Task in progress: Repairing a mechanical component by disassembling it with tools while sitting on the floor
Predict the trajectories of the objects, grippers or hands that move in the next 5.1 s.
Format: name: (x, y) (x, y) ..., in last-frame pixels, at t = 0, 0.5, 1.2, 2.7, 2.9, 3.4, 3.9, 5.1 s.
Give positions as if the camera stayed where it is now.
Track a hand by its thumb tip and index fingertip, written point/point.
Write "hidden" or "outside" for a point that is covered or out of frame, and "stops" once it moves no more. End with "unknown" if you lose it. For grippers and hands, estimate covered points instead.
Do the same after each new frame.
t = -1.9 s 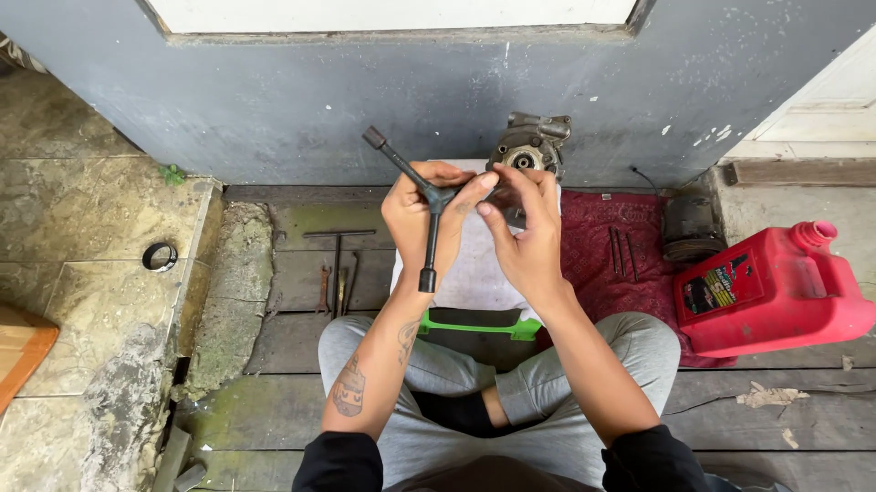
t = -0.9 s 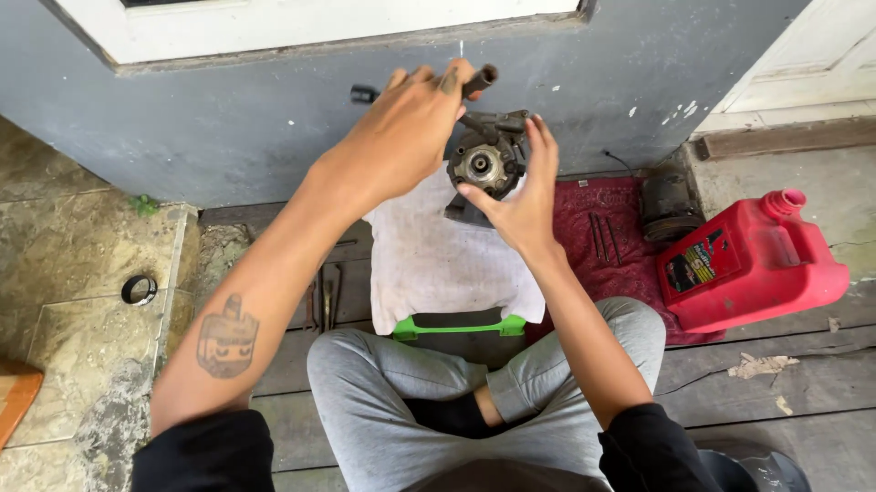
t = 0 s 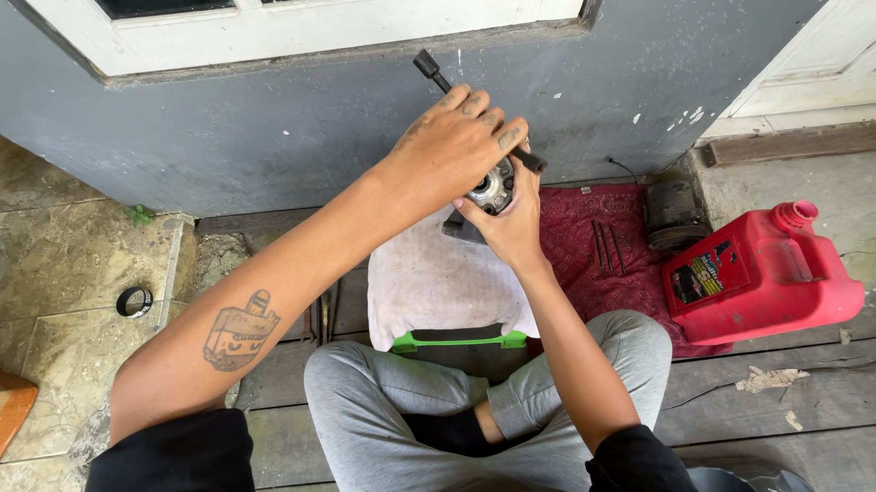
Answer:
black Y-shaped socket wrench: (482, 120) (480, 140) (487, 147) (502, 115) (487, 143) (486, 148) (507, 135) (498, 118)
left hand: (485, 150)/(503, 128) (507, 150)/(517, 117) (499, 128)/(508, 156) (492, 132)/(501, 80) (493, 131)/(490, 81) (452, 145)/(459, 142) (463, 147)/(457, 147) (491, 148)/(502, 142)
right hand: (456, 202)/(495, 157) (454, 207)/(504, 148) (459, 202)/(500, 144) (504, 163)/(484, 145) (501, 159)/(480, 141) (496, 158)/(482, 144) (499, 164)/(483, 139) (509, 163)/(485, 153)

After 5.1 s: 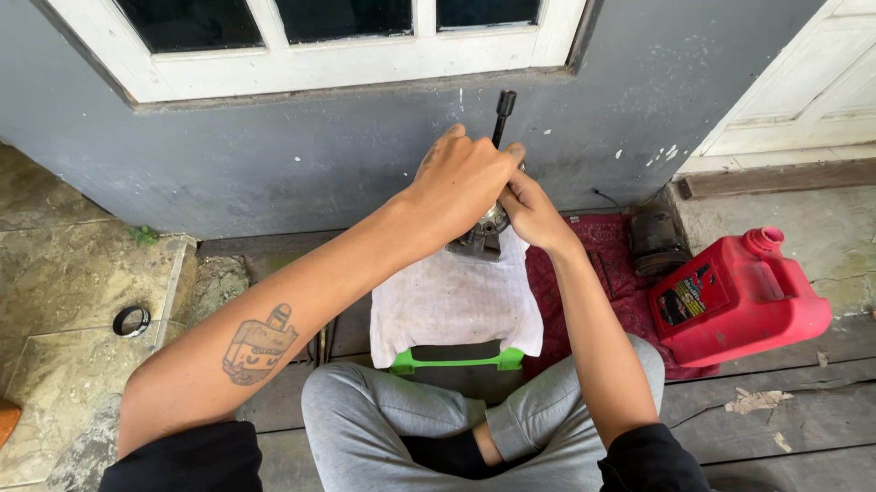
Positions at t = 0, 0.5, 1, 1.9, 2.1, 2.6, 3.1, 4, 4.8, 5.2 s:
black Y-shaped socket wrench: (494, 150) (516, 169) (489, 181) (512, 159) (502, 156) (492, 162) (501, 168) (489, 171) (492, 156) (487, 173)
left hand: (489, 177)/(498, 172) (486, 176)/(481, 187) (496, 166)/(482, 182) (482, 172)/(514, 110) (498, 164)/(503, 87) (470, 173)/(482, 177) (486, 182)/(471, 176) (470, 178)/(478, 177) (483, 171)/(504, 143) (467, 176)/(468, 175)
right hand: (503, 193)/(481, 184) (505, 191)/(480, 191) (498, 195)/(478, 184) (498, 195)/(476, 187) (497, 196)/(480, 188) (499, 191)/(476, 185) (500, 195)/(479, 184) (491, 193)/(486, 177) (492, 197)/(486, 169) (492, 199)/(499, 155)

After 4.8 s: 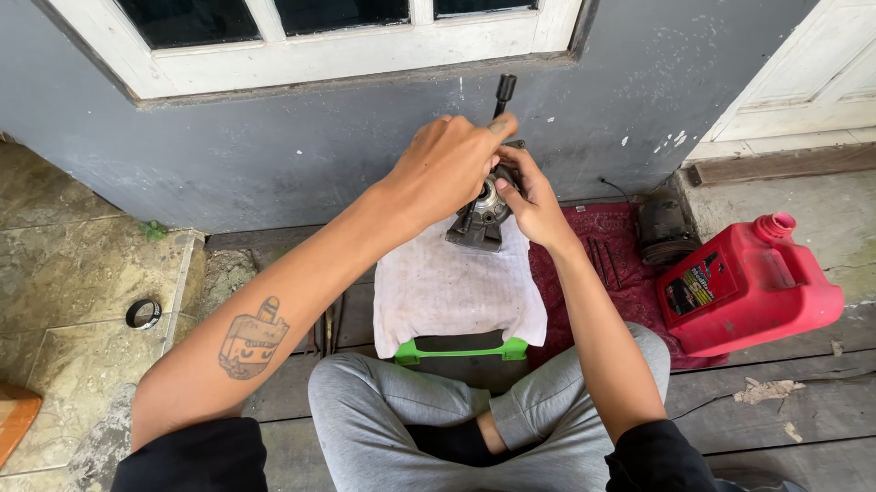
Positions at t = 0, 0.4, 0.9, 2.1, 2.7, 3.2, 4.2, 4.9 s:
black Y-shaped socket wrench: (494, 139) (490, 158) (493, 164) (495, 141) (499, 153) (491, 141) (477, 161) (500, 156)
left hand: (485, 155)/(507, 126) (469, 160)/(470, 160) (496, 161)/(494, 156) (458, 160)/(482, 163) (467, 153)/(487, 136) (465, 163)/(490, 155) (456, 143)/(461, 137) (470, 168)/(489, 131)
right hand: (496, 183)/(489, 154) (496, 185)/(503, 140) (506, 184)/(526, 131) (499, 190)/(505, 140) (503, 194)/(504, 143) (502, 198)/(514, 136) stops

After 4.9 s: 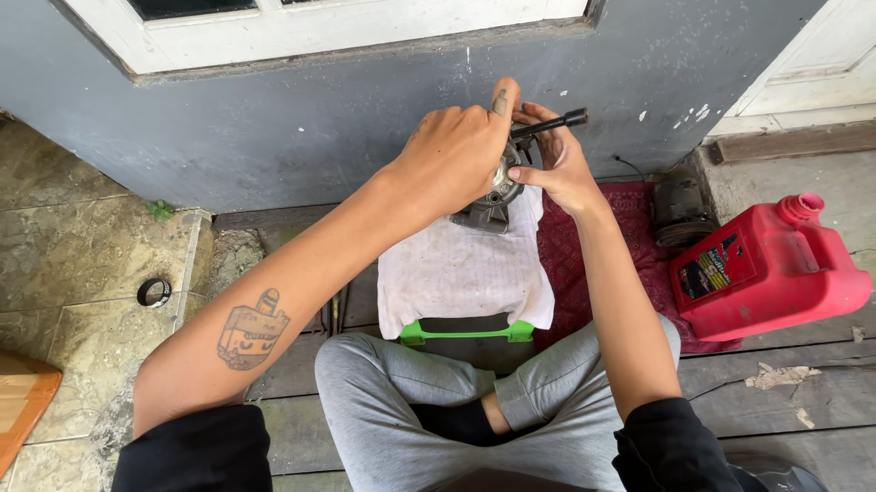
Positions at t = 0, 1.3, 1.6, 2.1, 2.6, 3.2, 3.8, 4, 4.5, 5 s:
black Y-shaped socket wrench: (509, 134) (500, 133) (488, 131) (493, 145) (503, 139) (491, 142) (502, 124) (491, 127) (487, 146) (493, 126)
left hand: (477, 147)/(497, 107) (484, 143)/(475, 134) (497, 132)/(499, 109) (478, 147)/(474, 160) (470, 146)/(475, 139) (476, 155)/(479, 148) (476, 138)/(479, 122) (474, 136)/(500, 83) (468, 146)/(467, 145) (485, 145)/(481, 123)
right hand: (513, 179)/(525, 107) (508, 179)/(507, 132) (507, 179)/(505, 138) (499, 180)/(506, 136) (507, 180)/(508, 135) (505, 180)/(506, 142) stops

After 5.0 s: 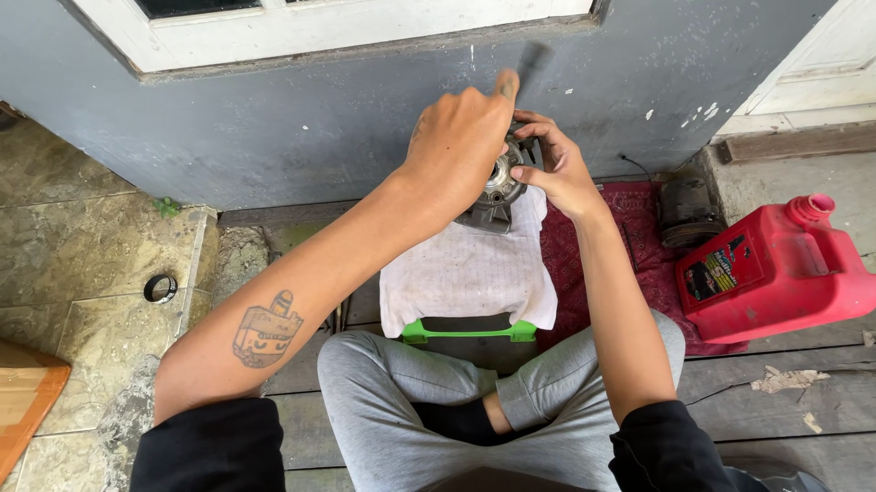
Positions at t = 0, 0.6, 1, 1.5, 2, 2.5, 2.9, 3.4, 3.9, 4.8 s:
black Y-shaped socket wrench: (500, 120) (497, 141) (502, 134) (487, 126) (503, 138) (507, 130) (491, 123) (493, 138) (501, 119) (506, 124)
left hand: (491, 140)/(488, 117) (481, 154)/(481, 157) (493, 138)/(478, 132) (486, 125)/(498, 82) (481, 154)/(486, 141) (502, 139)/(476, 139) (493, 121)/(486, 69) (474, 146)/(474, 149) (497, 134)/(481, 117) (495, 134)/(478, 137)
right hand: (513, 177)/(517, 142) (510, 178)/(517, 145) (512, 178)/(517, 128) (511, 178)/(522, 153) (508, 177)/(521, 147) (512, 179)/(523, 152) (512, 178)/(526, 157) (516, 177)/(528, 156) (512, 178)/(528, 158) (511, 179)/(519, 153)

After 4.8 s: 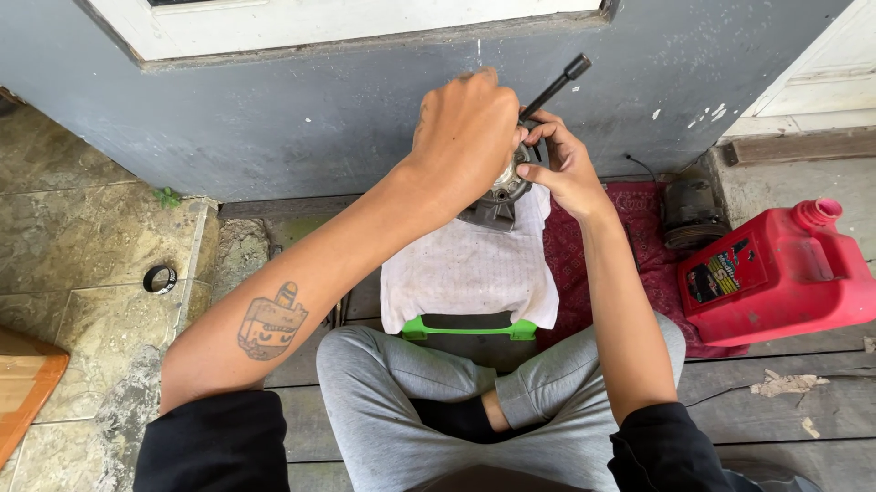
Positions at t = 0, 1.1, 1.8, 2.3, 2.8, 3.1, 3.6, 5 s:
black Y-shaped socket wrench: (517, 119) (507, 123) (502, 115) (502, 126) (500, 116) (498, 125) (510, 109) (507, 127)
left hand: (506, 129)/(489, 131) (483, 128)/(482, 40) (491, 123)/(505, 98) (484, 131)/(479, 135) (499, 127)/(478, 125) (488, 110)/(504, 104) (489, 119)/(519, 79) (474, 132)/(483, 133)
right hand: (519, 175)/(528, 149) (501, 148)/(508, 137) (510, 144)/(503, 125) (513, 140)/(504, 132) (504, 147)/(503, 134) (507, 146)/(503, 131) (510, 143)/(505, 124) (517, 145)/(503, 132)

